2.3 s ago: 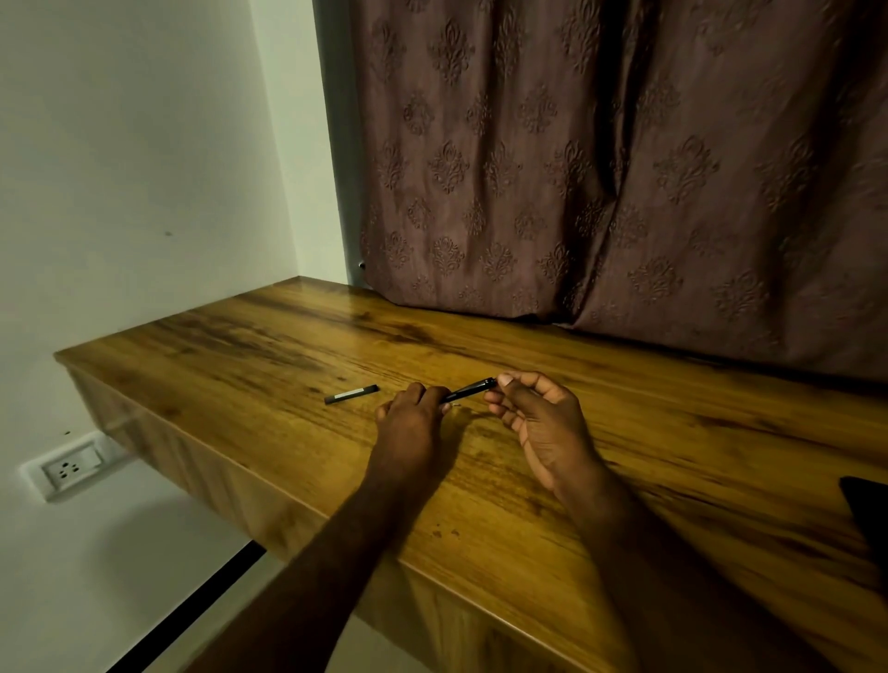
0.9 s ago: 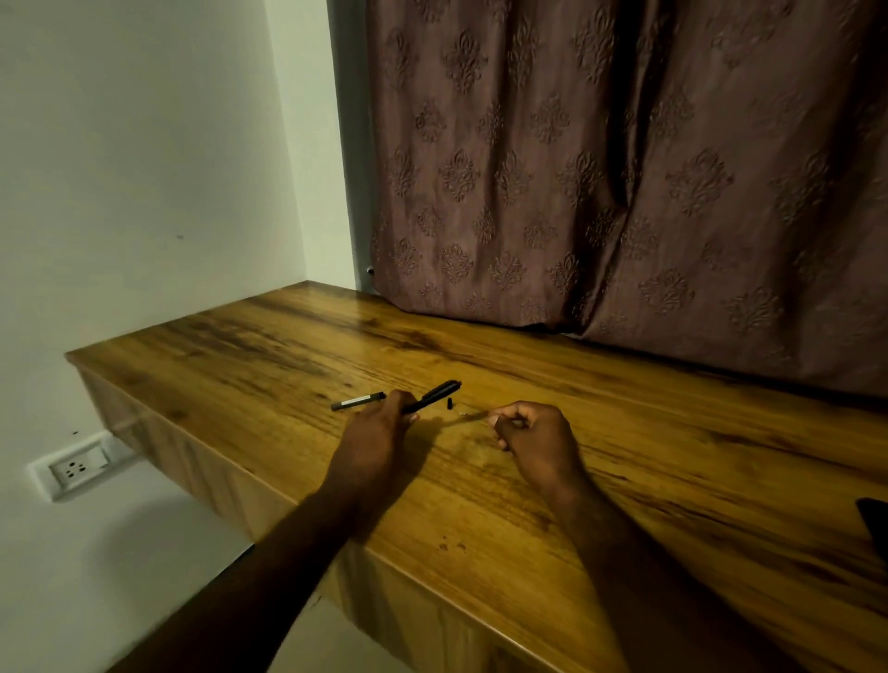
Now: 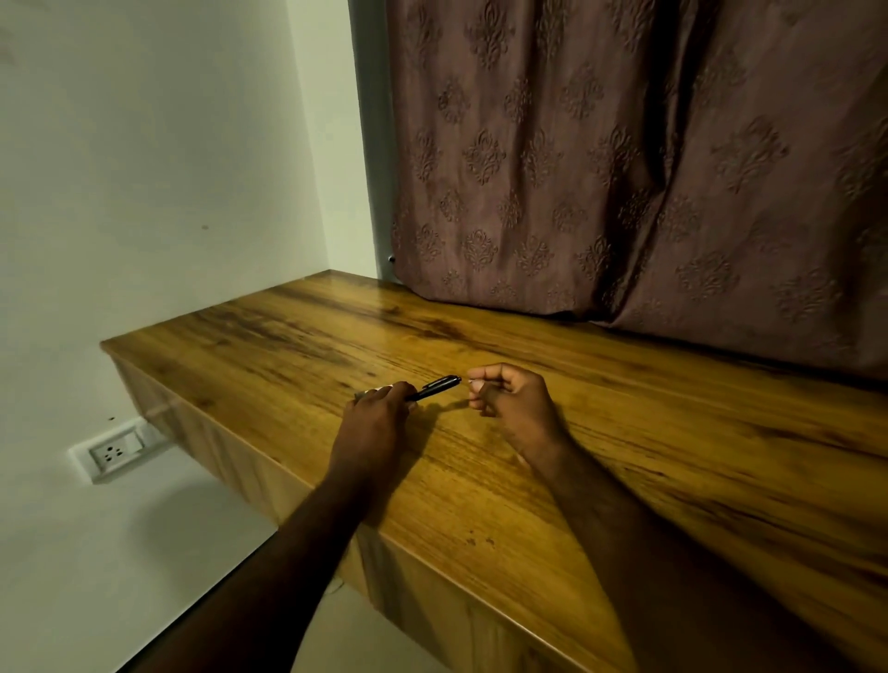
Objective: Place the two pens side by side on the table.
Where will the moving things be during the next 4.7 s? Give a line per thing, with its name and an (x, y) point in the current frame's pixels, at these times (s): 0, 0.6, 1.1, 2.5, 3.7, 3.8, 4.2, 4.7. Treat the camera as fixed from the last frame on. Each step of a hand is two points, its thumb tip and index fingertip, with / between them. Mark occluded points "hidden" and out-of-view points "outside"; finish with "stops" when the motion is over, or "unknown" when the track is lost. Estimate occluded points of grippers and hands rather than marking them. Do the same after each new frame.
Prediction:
right hand: (478, 385)/(469, 377) (469, 384)/(464, 377) (469, 386)/(463, 381) (471, 387)/(463, 388) (473, 384)/(470, 393) (472, 383)/(470, 395) (493, 369)/(494, 386) (483, 383)/(477, 382)

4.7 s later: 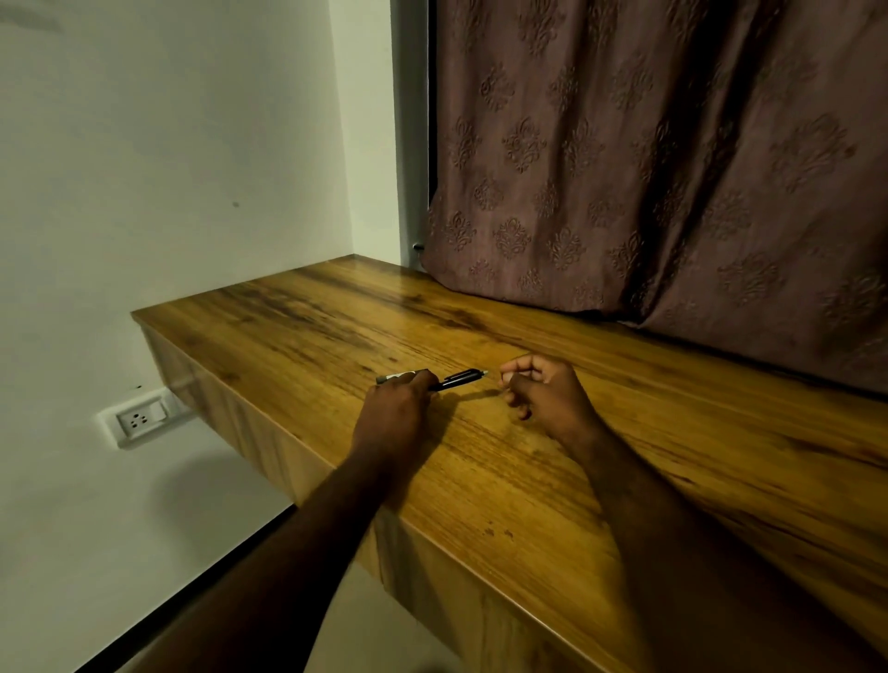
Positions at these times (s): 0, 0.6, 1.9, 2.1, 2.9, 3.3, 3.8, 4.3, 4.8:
black mechanical pen: (440, 386) (440, 389) (449, 392) (447, 390) (478, 357) (520, 335) (517, 339) stops
small black pen end cap: (494, 384) (491, 378) (493, 382) (496, 368) (510, 308) hidden hidden hidden hidden
left hand: (447, 392)/(439, 380) (449, 394)/(441, 389) (462, 399)/(450, 401) (457, 394)/(447, 395) (464, 391)/(473, 390) (430, 360)/(453, 378) (414, 355)/(460, 383) stops
right hand: (506, 376)/(501, 374) (496, 380)/(495, 374) (493, 362)/(491, 389) (492, 370)/(489, 378) (508, 320)/(473, 333) (574, 283)/(527, 318) (562, 284)/(532, 324) (553, 277)/(524, 321) (550, 284)/(523, 317)

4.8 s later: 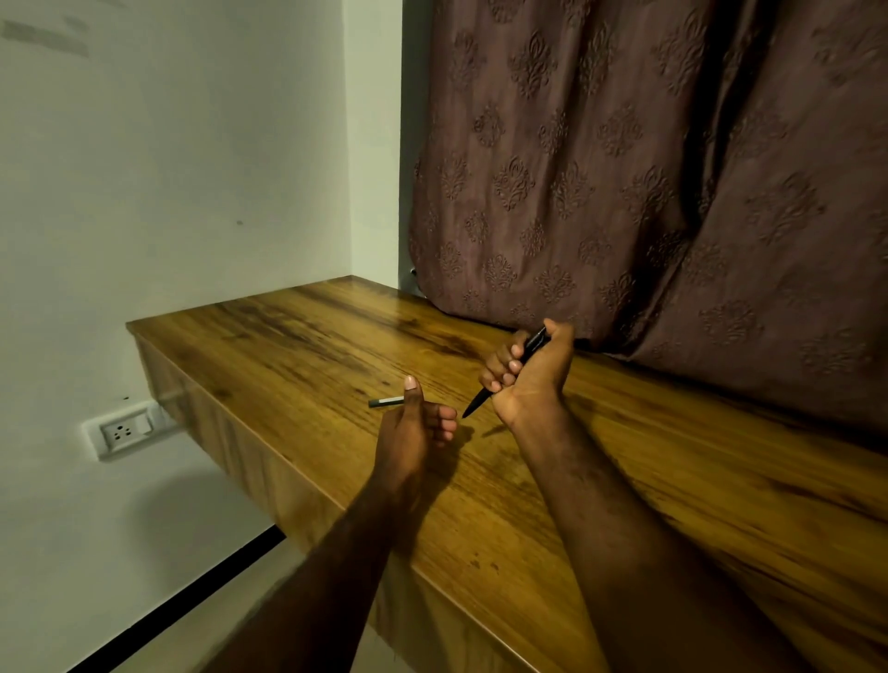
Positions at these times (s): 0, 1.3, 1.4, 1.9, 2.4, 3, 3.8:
right hand: (542, 319)/(516, 349) (557, 315)/(528, 352) (564, 311)/(527, 353) (564, 311)/(528, 354) (562, 316)/(528, 354) (558, 314)/(526, 353) (573, 327)/(538, 357)

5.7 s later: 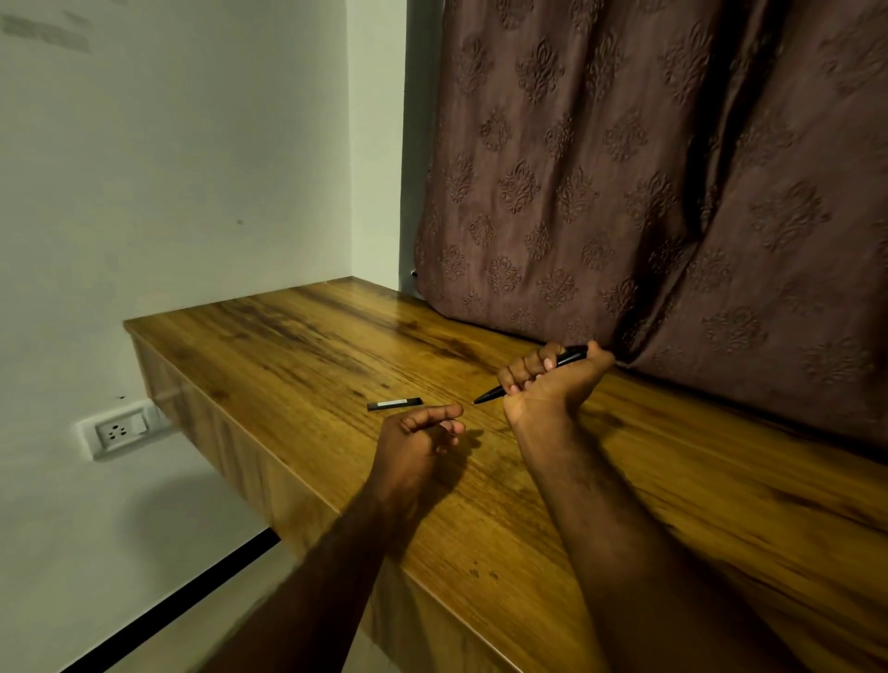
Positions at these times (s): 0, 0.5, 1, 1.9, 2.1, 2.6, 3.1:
black mechanical pen: (530, 376) (521, 380) (509, 388) (470, 395) (474, 394) (415, 402) (406, 417)
left hand: (453, 429)/(462, 413) (453, 434)/(463, 417) (456, 435)/(466, 422) (446, 408)/(449, 419) (435, 407)/(441, 418) (372, 419)/(371, 421) (363, 417)/(362, 418)
right hand: (590, 335)/(552, 347) (579, 340)/(538, 366) (570, 342)/(517, 368) (483, 376)/(476, 391) (488, 373)/(478, 388) (426, 397)/(433, 398) (426, 414)/(423, 404)

